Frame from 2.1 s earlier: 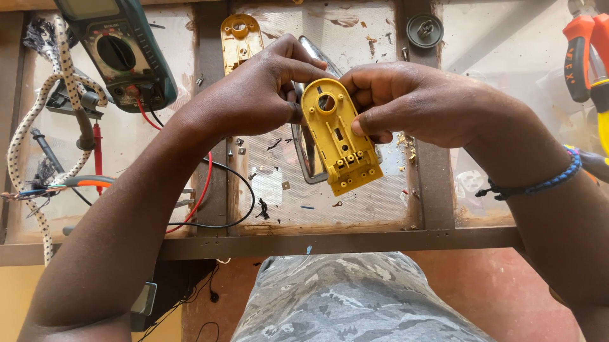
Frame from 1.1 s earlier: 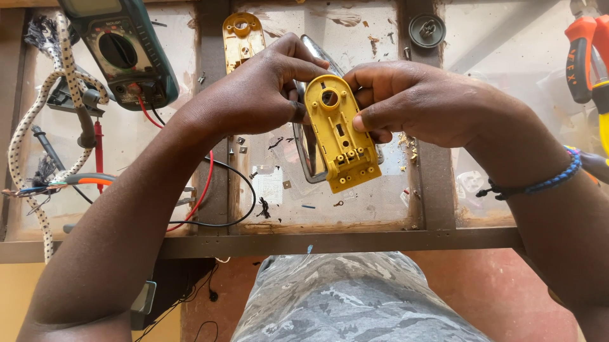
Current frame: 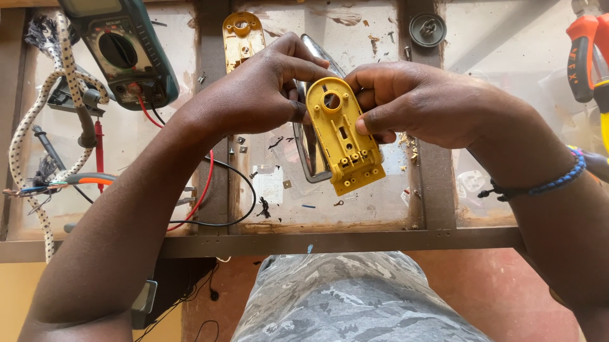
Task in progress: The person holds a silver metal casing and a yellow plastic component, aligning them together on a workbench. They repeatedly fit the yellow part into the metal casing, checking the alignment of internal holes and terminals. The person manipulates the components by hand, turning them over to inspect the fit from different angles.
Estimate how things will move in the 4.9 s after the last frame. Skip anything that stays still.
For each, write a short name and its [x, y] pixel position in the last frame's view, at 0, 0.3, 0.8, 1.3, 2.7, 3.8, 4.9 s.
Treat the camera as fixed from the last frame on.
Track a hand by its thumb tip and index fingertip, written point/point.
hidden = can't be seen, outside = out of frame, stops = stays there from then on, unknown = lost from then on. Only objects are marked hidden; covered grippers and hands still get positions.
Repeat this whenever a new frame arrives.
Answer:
left hand: [309, 119]/[340, 83] [310, 118]/[341, 83] [306, 120]/[339, 85] [308, 120]/[339, 81] [309, 119]/[333, 91] [332, 166]/[334, 152] [337, 161]/[334, 155]
right hand: [362, 128]/[331, 112] [362, 129]/[331, 114] [359, 130]/[335, 113] [365, 132]/[334, 113] [362, 132]/[344, 120] [369, 129]/[345, 116] [367, 129]/[342, 121]

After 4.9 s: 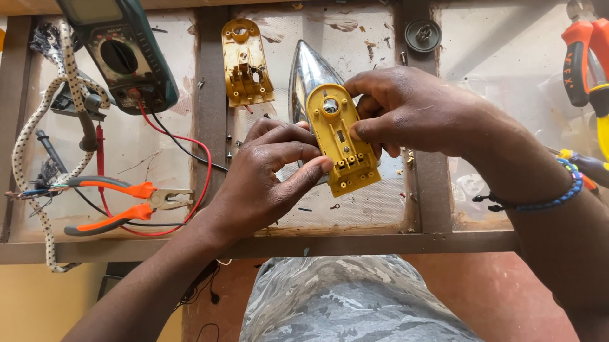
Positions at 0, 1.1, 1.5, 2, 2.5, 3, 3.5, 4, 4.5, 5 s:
silver metal iron casing: [321, 108] [328, 110] [327, 111] [327, 110] [327, 111] [327, 111] [324, 110] [330, 108] stops
left hand: [330, 166]/[328, 159] [329, 197]/[333, 174] [330, 196]/[332, 175] [330, 197]/[335, 174] [328, 181]/[336, 168] [332, 181]/[337, 170] [330, 179]/[337, 169] [328, 183]/[336, 174] [330, 182]/[339, 172] [322, 184]/[336, 178]
right hand: [360, 134]/[336, 126] [363, 137]/[353, 122] [363, 135]/[352, 124] [362, 136]/[348, 126] [365, 136]/[347, 126] [365, 138]/[346, 126] [357, 140]/[346, 122] [356, 140]/[349, 127] [360, 141]/[352, 127] [362, 141]/[357, 131]

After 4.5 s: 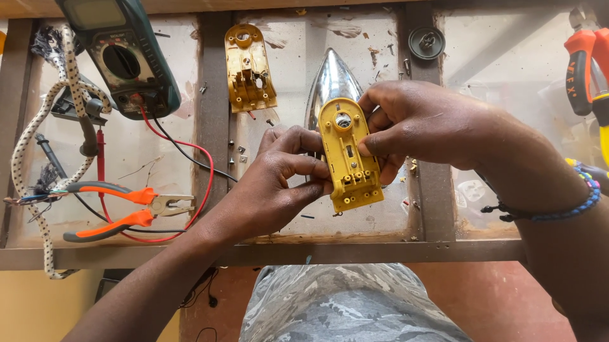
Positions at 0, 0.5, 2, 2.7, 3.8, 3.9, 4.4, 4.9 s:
yellow plastic housing: [349, 154] [352, 153] [355, 153] [357, 153] [357, 153] [361, 151] [371, 111] [372, 84]
silver metal iron casing: [336, 115] [338, 114] [342, 118] [343, 118] [344, 119] [344, 119] [346, 131] [339, 115]
left hand: [334, 190]/[342, 179] [327, 192]/[340, 186] [343, 199]/[333, 191] [345, 199]/[332, 190] [347, 208]/[332, 186] [348, 213]/[335, 185] [346, 198]/[343, 179] [357, 179]/[339, 162]
right hand: [364, 149]/[356, 135] [366, 149]/[361, 139] [369, 173]/[356, 146] [369, 175]/[352, 146] [375, 176]/[352, 143] [379, 171]/[348, 138] [385, 98]/[347, 72] [386, 79]/[365, 48]

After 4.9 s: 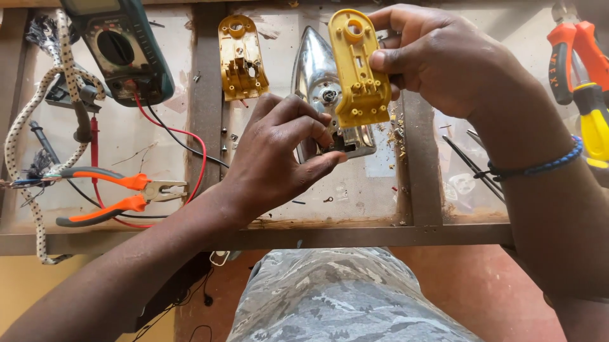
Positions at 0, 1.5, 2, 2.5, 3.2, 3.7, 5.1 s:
yellow plastic housing: [359, 68] [366, 98] [355, 123] [350, 124] [389, 89] [366, 94] [348, 138]
left hand: [345, 160]/[327, 144] [343, 148]/[326, 146] [342, 148]/[327, 146] [342, 147]/[325, 145] [341, 151]/[325, 147] [340, 155]/[327, 146] [334, 158]/[327, 138]
right hand: [372, 63]/[352, 34] [365, 138]/[356, 99] [351, 144]/[346, 126] [354, 143]/[352, 132] [353, 121]/[365, 80] [374, 84]/[355, 42] [358, 118]/[342, 94]

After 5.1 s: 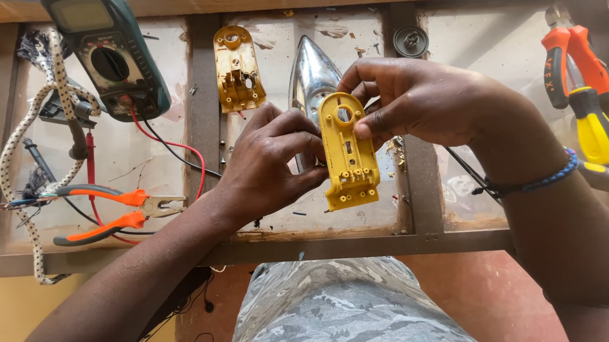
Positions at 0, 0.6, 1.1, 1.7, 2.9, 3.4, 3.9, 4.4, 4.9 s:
yellow plastic housing: [348, 150] [345, 132] [340, 130] [338, 134] [337, 131] stops
left hand: [335, 170]/[327, 151] [330, 165]/[325, 153] [333, 169]/[325, 149] [326, 171]/[321, 161] [321, 187]/[323, 163] [322, 181]/[312, 168] [327, 180]/[319, 163] [327, 182]/[321, 160] [328, 182]/[327, 157]
right hand: [358, 130]/[340, 106] [355, 114]/[342, 86] [349, 114]/[333, 83] [340, 117]/[327, 90] [339, 114]/[331, 94] [338, 115]/[328, 93] [339, 112]/[332, 90] [347, 110]/[338, 89] [347, 109]/[339, 88]

